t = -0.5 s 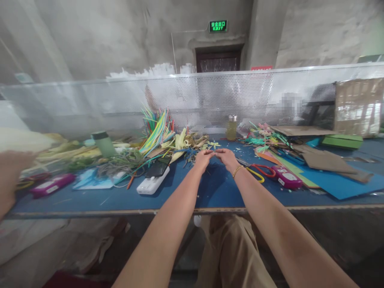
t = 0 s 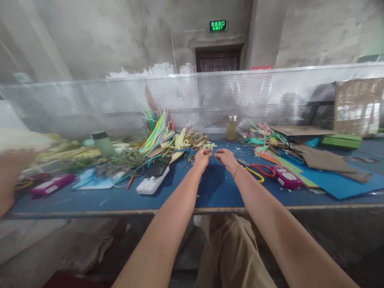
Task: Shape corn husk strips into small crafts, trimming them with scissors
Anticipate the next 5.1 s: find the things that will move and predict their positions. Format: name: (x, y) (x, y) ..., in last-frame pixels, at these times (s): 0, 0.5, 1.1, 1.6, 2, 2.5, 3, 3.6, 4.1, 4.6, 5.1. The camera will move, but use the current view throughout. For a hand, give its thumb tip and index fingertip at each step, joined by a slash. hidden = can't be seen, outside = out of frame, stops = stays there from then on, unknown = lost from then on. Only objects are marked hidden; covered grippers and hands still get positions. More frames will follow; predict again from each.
right hand: (214, 156)/(215, 152) (213, 155)/(215, 152) (213, 156)/(214, 152) (213, 156)/(215, 154) (214, 155)/(217, 155) (213, 157)/(216, 155) (213, 157)/(216, 157) (211, 155)/(213, 156) (210, 156)/(213, 157) (217, 149)/(219, 150) (210, 156)/(212, 156)

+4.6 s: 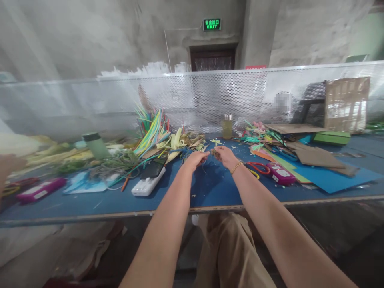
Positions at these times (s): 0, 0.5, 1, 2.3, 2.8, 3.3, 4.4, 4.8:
small woven corn husk craft: (215, 146) (208, 150) (203, 151) (208, 149) stops
left hand: (211, 154)/(209, 158) (210, 151)/(208, 151) (201, 146)/(200, 148) (210, 152)/(207, 150) stops
right hand: (214, 149)/(215, 150) (206, 156)/(208, 156) (204, 163)/(206, 163) (210, 153)/(214, 156) (211, 150)/(212, 153) (209, 154)/(212, 156) stops

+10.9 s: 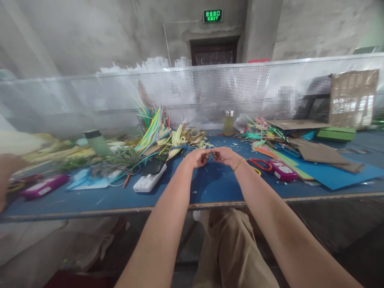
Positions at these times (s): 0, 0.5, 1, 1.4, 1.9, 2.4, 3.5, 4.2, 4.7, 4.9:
small woven corn husk craft: (211, 150) (211, 148) (217, 142) (214, 144) (209, 146) stops
left hand: (212, 150)/(209, 151) (212, 152)/(210, 151) (217, 163)/(215, 162) (208, 146)/(206, 148) (211, 152)/(208, 154) (209, 152)/(206, 154) stops
right hand: (211, 152)/(214, 153) (210, 149)/(212, 151) (215, 143)/(217, 146) (212, 145)/(212, 146) (209, 147)/(212, 151) (210, 150)/(215, 154) (210, 150)/(213, 153) (210, 152)/(216, 155) (211, 150)/(213, 152) (210, 150)/(213, 152)

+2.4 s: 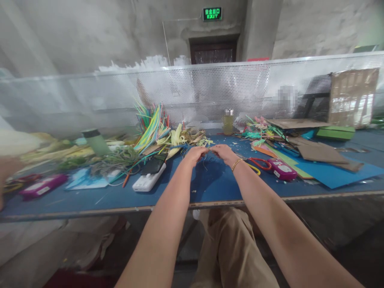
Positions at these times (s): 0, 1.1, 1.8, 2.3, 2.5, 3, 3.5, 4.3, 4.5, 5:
small woven corn husk craft: (208, 146) (208, 146) (209, 148) (210, 148) (210, 148) (210, 146) (220, 140) (211, 146) (212, 146) (221, 139)
right hand: (210, 149)/(214, 153) (210, 149)/(213, 152) (210, 151)/(215, 155) (210, 149)/(212, 151) (210, 149)/(212, 151) (209, 148)/(211, 148) (217, 141)/(220, 143) (209, 148)/(211, 149) (210, 148)/(212, 148) (220, 140)/(221, 142)

